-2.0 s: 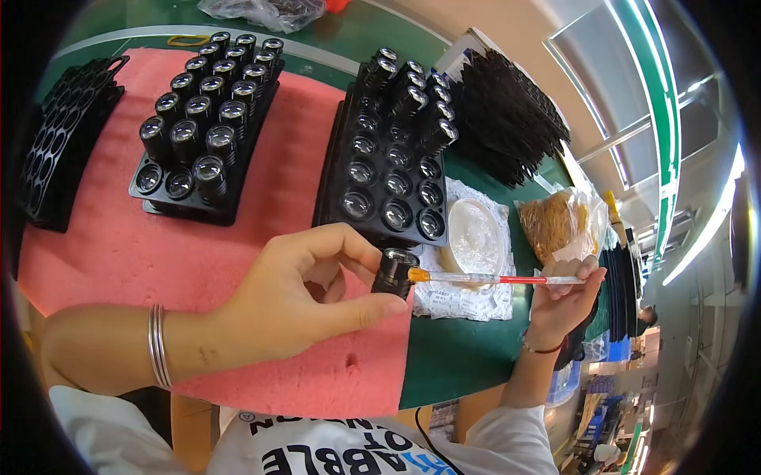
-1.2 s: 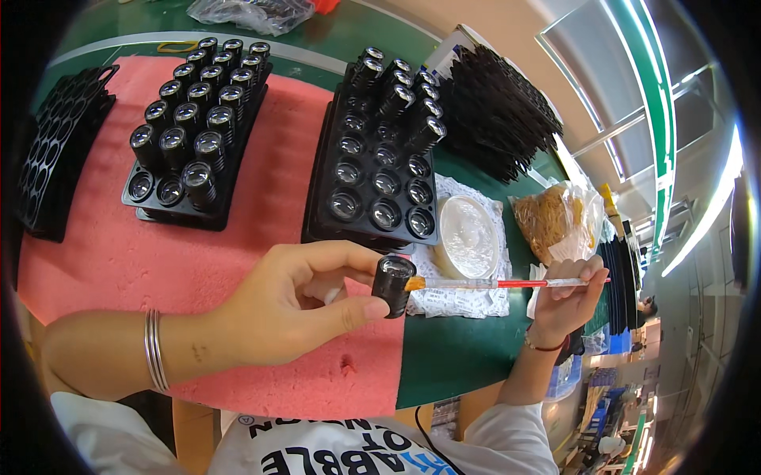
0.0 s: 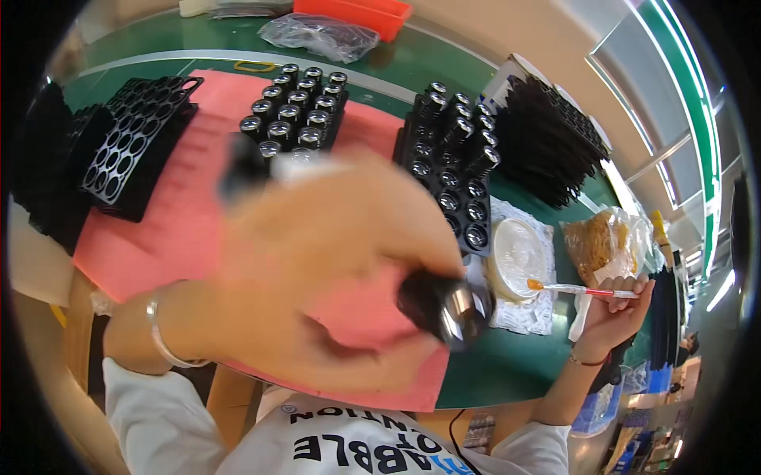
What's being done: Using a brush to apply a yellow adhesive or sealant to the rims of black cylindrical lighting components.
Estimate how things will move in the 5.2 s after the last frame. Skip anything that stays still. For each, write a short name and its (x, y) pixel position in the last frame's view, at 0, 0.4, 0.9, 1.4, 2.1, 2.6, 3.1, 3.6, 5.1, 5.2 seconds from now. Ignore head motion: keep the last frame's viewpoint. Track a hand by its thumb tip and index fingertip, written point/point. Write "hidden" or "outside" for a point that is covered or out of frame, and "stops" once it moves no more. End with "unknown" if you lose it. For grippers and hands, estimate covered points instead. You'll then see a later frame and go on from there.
red-handled brush: (589, 291) (580, 278) (582, 276) (599, 263) (620, 308) (598, 293) (593, 294) (591, 294) (575, 267) (576, 267)
black cylindrical lens component: (445, 308) (235, 167) (254, 180) hidden hidden (244, 180) stops
black cylindrical lens component: (458, 132) (458, 132) (458, 132) (458, 132) (485, 152) (414, 316) (418, 318) stops
left hand: (395, 335)/(415, 255) (250, 189)/(242, 162) (250, 202)/(239, 175) (417, 181)/(405, 156) (477, 165)/(483, 130) (390, 324)/(431, 301) (393, 324)/(433, 302) stops
right hand: (652, 281)/(637, 292) (647, 275)/(632, 285) (655, 283)/(639, 291) (655, 300)/(631, 291) (653, 313)/(635, 303) (650, 313)/(622, 296) (650, 318)/(622, 297) (651, 318)/(623, 305) (650, 282)/(630, 301) (652, 277)/(631, 294)

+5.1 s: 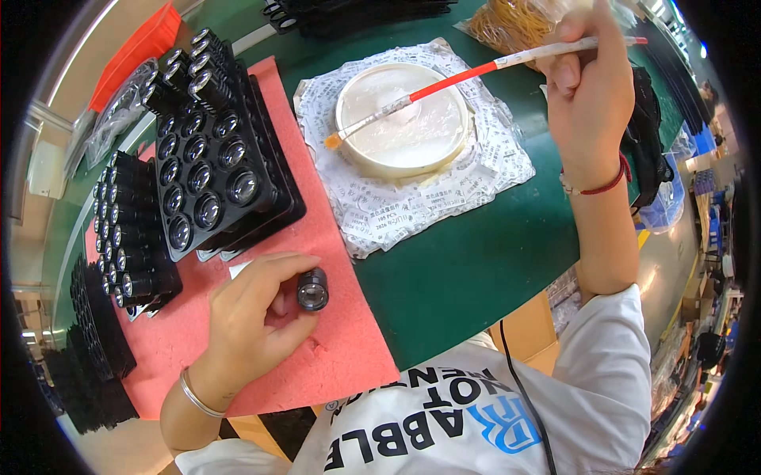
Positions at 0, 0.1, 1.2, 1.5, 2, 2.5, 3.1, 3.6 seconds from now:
red-handled brush: (487, 68) (486, 67) (478, 69) (478, 68) (450, 137) (437, 147) (440, 142) (444, 141)
black cylindrical lens component: (313, 290) (312, 290) (312, 289) (313, 287) (264, 266) (261, 253) (264, 254) (272, 256)
left hand: (303, 308)/(308, 264) (302, 308)/(307, 264) (302, 310)/(309, 263) (304, 309)/(308, 263) (284, 293)/(267, 261) (278, 280)/(269, 243) (280, 283)/(270, 248) (283, 287)/(279, 246)
right hand: (633, 25)/(622, 71) (630, 14)/(614, 58) (597, 6)/(584, 26) outside/(595, 36) (597, 11)/(589, 55) (593, 28)/(569, 63) (595, 27)/(569, 64) (590, 20)/(567, 57)

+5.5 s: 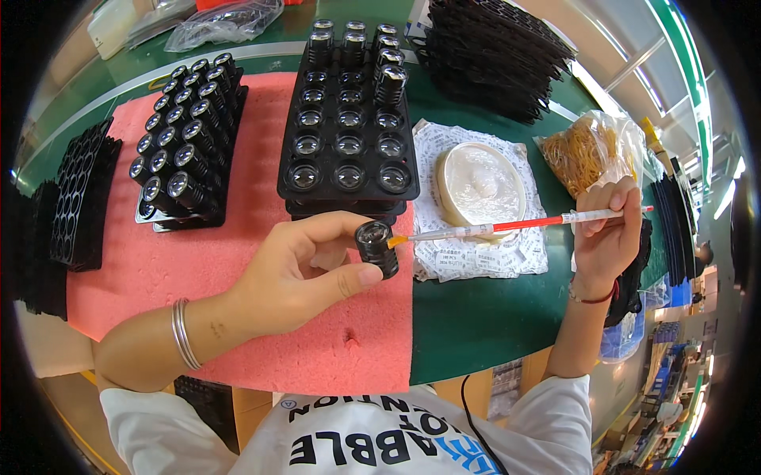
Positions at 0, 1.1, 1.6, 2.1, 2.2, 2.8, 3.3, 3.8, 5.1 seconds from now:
red-handled brush: hidden (569, 219) (571, 219) (568, 211) (570, 211) (563, 206) (568, 191) (560, 200) (603, 212)
black cylindrical lens component: (377, 248) (99, 163) (140, 198) (142, 199) (142, 199) (142, 199) hidden hidden hidden
black cylindrical lens component: (319, 49) (319, 49) (319, 49) (319, 49) (319, 49) (319, 49) (319, 49) (319, 49) (306, 34)
black plastic tray with round holes: (75, 190) (75, 190) (75, 190) (75, 190) (67, 197) (65, 184) (166, 131) (178, 124) (175, 126)
left hand: (376, 274)/(386, 236) (114, 186)/(103, 163) (142, 219)/(131, 196) (80, 172)/(66, 161) (78, 156)/(56, 157) (88, 156)/(57, 177) (208, 98)/(144, 104) (227, 99)/(154, 106) (310, 44)/(292, 19)

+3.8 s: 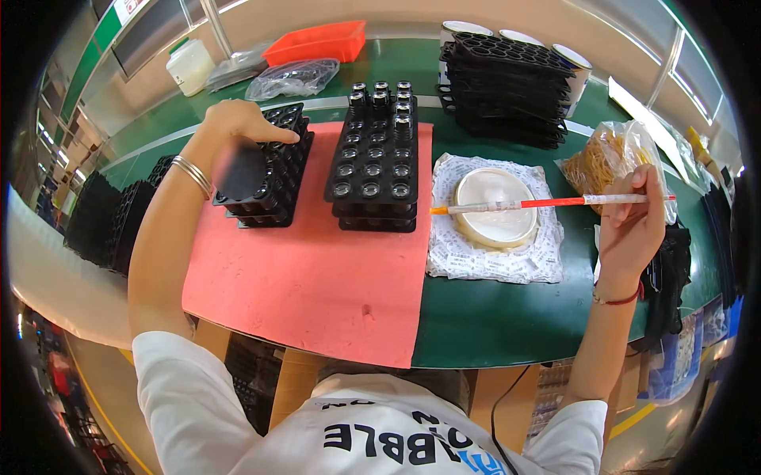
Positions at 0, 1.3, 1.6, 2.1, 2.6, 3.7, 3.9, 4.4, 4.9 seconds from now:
red-handled brush: (549, 203) (584, 203) (577, 234) (571, 226) (538, 241) (548, 222) (540, 231) (528, 230) (537, 229)
black cylindrical lens component: (357, 104) (348, 95) (400, 271) (398, 266) (403, 241) stops
left hand: (296, 140)/(242, 141) (348, 103)/(335, 85) (383, 274)/(396, 248) (394, 285)/(402, 260) (398, 258)/(401, 247) (395, 255)/(408, 241) (397, 255)/(402, 245) (398, 254)/(394, 245) (395, 256)/(409, 240)
right hand: (656, 173)/(638, 185) (662, 209)/(623, 214) (652, 248)/(614, 247) (664, 196)/(631, 220) (653, 183)/(627, 209) (648, 179)/(626, 202) (648, 182)/(627, 206) (637, 186)/(614, 206) (640, 180)/(619, 202)

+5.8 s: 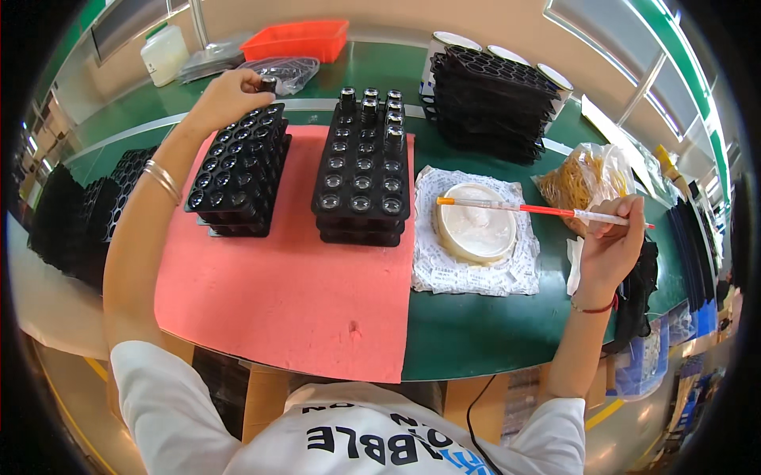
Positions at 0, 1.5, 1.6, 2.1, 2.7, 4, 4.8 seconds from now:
red-handled brush: (542, 210) (563, 248) (561, 245) (550, 219) (513, 251) (517, 256) (548, 237)
black cylindrical lens component: (347, 100) (385, 307) (385, 295) (390, 265) (389, 259) (387, 261) (284, 107)
left hand: (267, 96)/(257, 89) (367, 322)/(393, 293) (370, 315)/(391, 289) (387, 287)/(388, 265) (390, 281)/(380, 270) (387, 286)/(380, 267) (282, 144)/(279, 114)
right hand: (641, 201)/(625, 214) (644, 249)/(608, 255) (641, 242)/(606, 251) (634, 195)/(616, 214) (608, 196)/(589, 220) (624, 211)/(599, 231) (641, 209)/(622, 226)

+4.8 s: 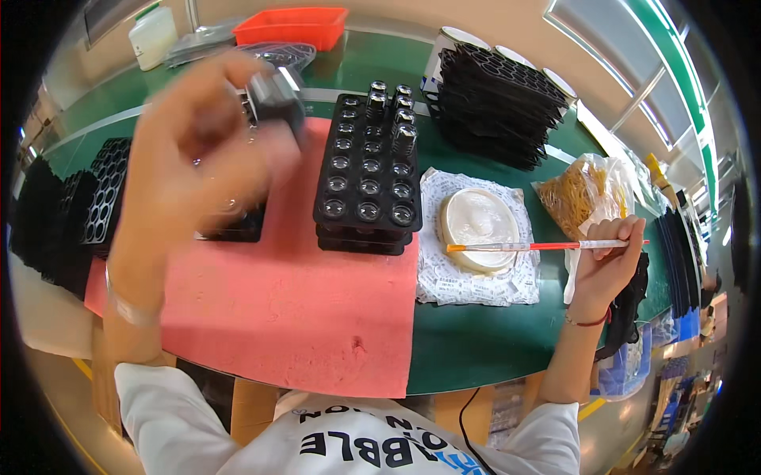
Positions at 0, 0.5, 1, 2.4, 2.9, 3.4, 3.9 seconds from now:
red-handled brush: (549, 246) (548, 237) (543, 232) (570, 249) (555, 236) (522, 248) (513, 256)
black cylindrical lens component: (276, 101) (231, 92) stops
black cylindrical lens component: (403, 140) (403, 140) (403, 140) (395, 128) (374, 318) (387, 275) (384, 273)
left hand: (271, 145)/(268, 108) (230, 101)/(221, 90) (232, 102)/(220, 97) (388, 147)/(372, 128) (367, 335)/(370, 304) (384, 295)/(382, 274) (383, 295)/(377, 275)
right hand: (643, 222)/(624, 238) (633, 211)/(617, 228) (635, 210)/(618, 225) (644, 242)/(610, 248) (638, 222)/(605, 236) (631, 216)/(606, 233) (626, 222)/(601, 242)

